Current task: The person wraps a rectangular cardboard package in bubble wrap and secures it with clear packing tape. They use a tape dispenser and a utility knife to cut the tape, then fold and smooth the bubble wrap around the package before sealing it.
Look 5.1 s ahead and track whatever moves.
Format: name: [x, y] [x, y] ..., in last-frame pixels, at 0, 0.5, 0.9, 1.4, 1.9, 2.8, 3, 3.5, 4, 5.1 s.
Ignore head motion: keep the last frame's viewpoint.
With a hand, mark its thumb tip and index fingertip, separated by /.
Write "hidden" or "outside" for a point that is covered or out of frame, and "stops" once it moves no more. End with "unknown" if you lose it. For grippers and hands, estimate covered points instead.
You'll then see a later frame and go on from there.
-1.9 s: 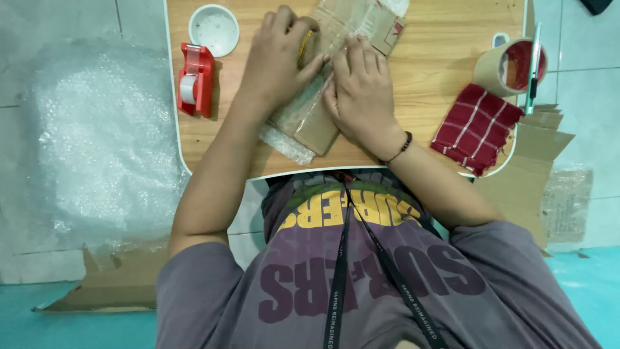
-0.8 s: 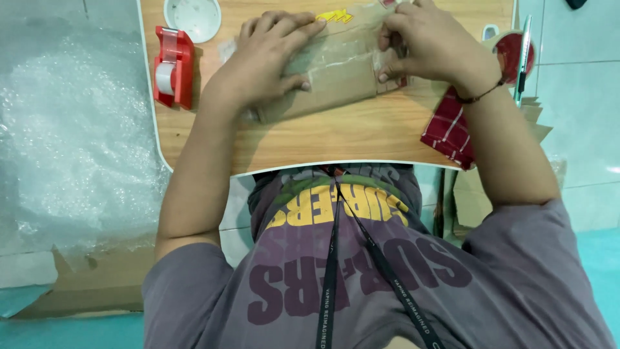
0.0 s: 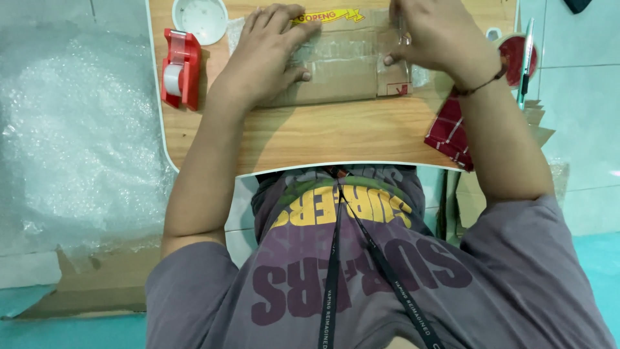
cardboard package with bubble wrap: [329, 56] [334, 45] [336, 52] [334, 50] [332, 49] [330, 48] [334, 42] [323, 37] [327, 51] [333, 56]
left hand: [304, 74]/[316, 21] [316, 64]/[321, 45] [331, 72]/[333, 43] [364, 86]/[374, 72] [362, 90]/[373, 67] [279, 24]/[273, 11] [318, 65]/[294, 34] [319, 88]/[304, 20] [325, 131]/[336, 85] [206, 89]/[160, 66]
right hand: [390, 63]/[399, 21] [386, 75]/[403, 24] [379, 83]/[400, 38] [380, 80]/[401, 41] [378, 77]/[398, 39] [378, 76]/[396, 33] [364, 85]/[380, 38] [393, 91]/[411, 65] [364, 99]/[364, 44] [332, 155]/[322, 145]

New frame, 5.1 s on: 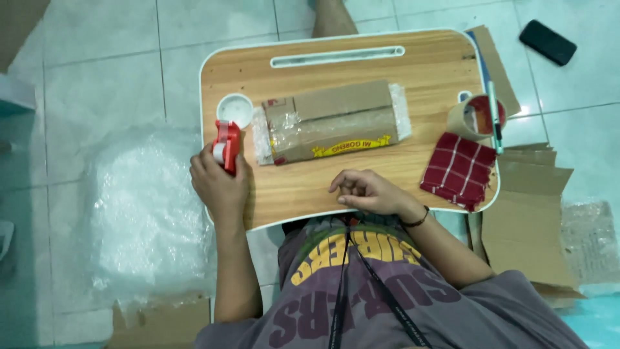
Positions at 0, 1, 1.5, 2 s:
red tape dispenser: [227, 146] [227, 147] [217, 154] [215, 157]
left hand: [244, 158]/[214, 145] [241, 157]/[215, 146] [231, 167]/[202, 154] [231, 170]/[201, 158]
right hand: [342, 198]/[333, 190] [340, 197]/[331, 190] [537, 138]/[538, 130] [499, 156]/[491, 143]

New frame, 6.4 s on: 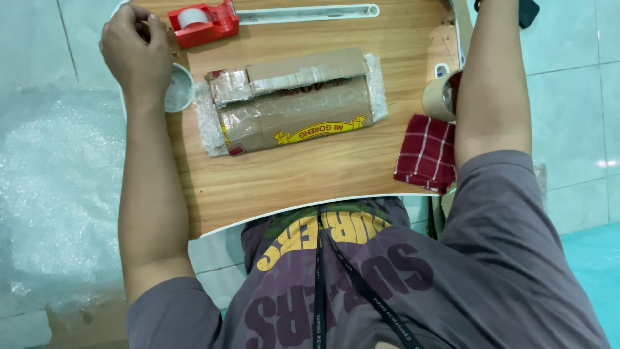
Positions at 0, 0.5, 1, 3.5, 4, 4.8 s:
clear packing tape roll: [443, 96] [443, 96] [443, 96] [340, 43] [358, 62] [370, 59]
left hand: [150, 17]/[152, 22] [160, 29]/[160, 32] [156, 34]/[155, 37] [398, 98]/[360, 77] [387, 126]/[376, 59] [377, 91]/[390, 69]

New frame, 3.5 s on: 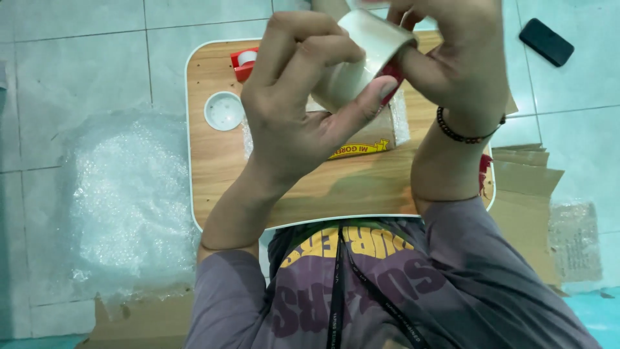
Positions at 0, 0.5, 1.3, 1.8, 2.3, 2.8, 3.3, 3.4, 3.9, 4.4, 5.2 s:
clear packing tape roll: [361, 61] [376, 76] [386, 74] [385, 73] [376, 82] [376, 77] [377, 67] [377, 66] [377, 61] [374, 67] [368, 62]
left hand: [390, 77]/[357, 55] [385, 103]/[371, 46] [374, 72]/[380, 51] [379, 84]/[397, 71] [375, 79]/[377, 80] [372, 60]/[377, 61] [364, 56]/[366, 52] [360, 56]/[363, 55] [377, 76]/[380, 24] [372, 47]/[371, 42] [365, 31]/[360, 26]
right hand: [389, 42]/[365, 9] [382, 44]/[373, 20] [392, 33]/[385, 14] [394, 38]/[384, 17] [384, 53]/[372, 31] [394, 51]/[364, 24] [404, 44]/[362, 18] [400, 43]/[362, 18] [402, 34]/[368, 15] [395, 37]/[357, 22] [380, 28]/[353, 18]

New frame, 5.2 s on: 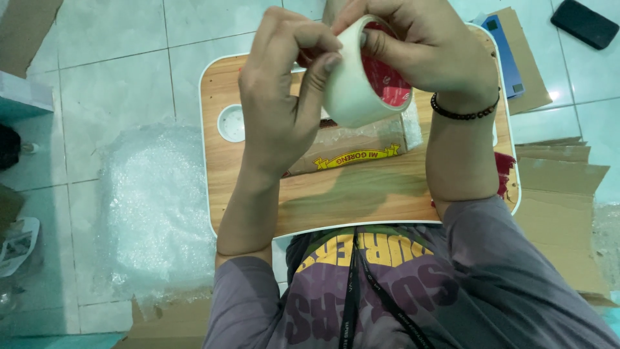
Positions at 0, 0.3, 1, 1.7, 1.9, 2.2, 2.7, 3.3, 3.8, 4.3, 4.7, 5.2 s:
clear packing tape roll: [366, 72] [346, 61] [340, 59] [321, 77] [325, 83] [328, 91] [321, 77] [326, 82] [330, 74] [344, 76] [343, 75] [327, 68]
left hand: [343, 51]/[337, 47] [300, 39]/[295, 42] [298, 33]/[297, 33] [294, 32]/[296, 34] [302, 39]/[301, 40] [304, 47]/[301, 52] [288, 31]/[288, 35] [296, 43]/[293, 48] [300, 48]/[299, 51] [310, 52]/[310, 52] [305, 51]/[309, 52] [295, 36]/[297, 40]
right hand: [370, 41]/[340, 35] [354, 124]/[367, 18] [321, 101]/[321, 4] [321, 131]/[311, 15] [318, 141]/[315, 33] [320, 152]/[319, 42] [315, 138]/[302, 30] [322, 136]/[334, 113] [320, 129]/[352, 109] [332, 128]/[353, 106] [334, 129]/[359, 106] [319, 122]/[333, 98]

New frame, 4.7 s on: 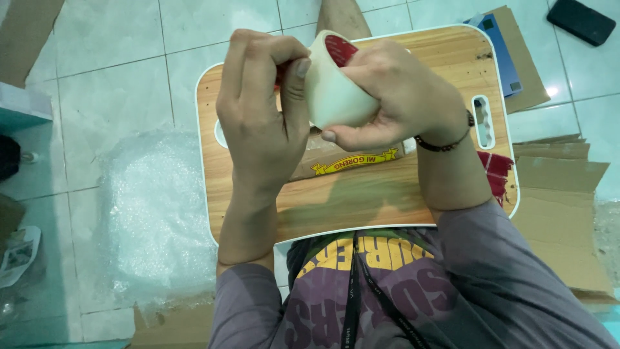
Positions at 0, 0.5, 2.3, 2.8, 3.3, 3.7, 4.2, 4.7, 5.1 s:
clear packing tape roll: [341, 80] [325, 73] [275, 132] [277, 141] [282, 163] [298, 173] [304, 176] [413, 71] [544, 97]
left hand: [302, 57]/[307, 58] [292, 42]/[294, 46] unknown
right hand: [332, 134]/[357, 110] [317, 127]/[331, 102] [279, 168]/[266, 110] [303, 172]/[256, 114] [313, 193]/[240, 109] [318, 210]/[240, 109] [324, 209]/[242, 87] [424, 98]/[405, 54] [531, 111]/[560, 68]

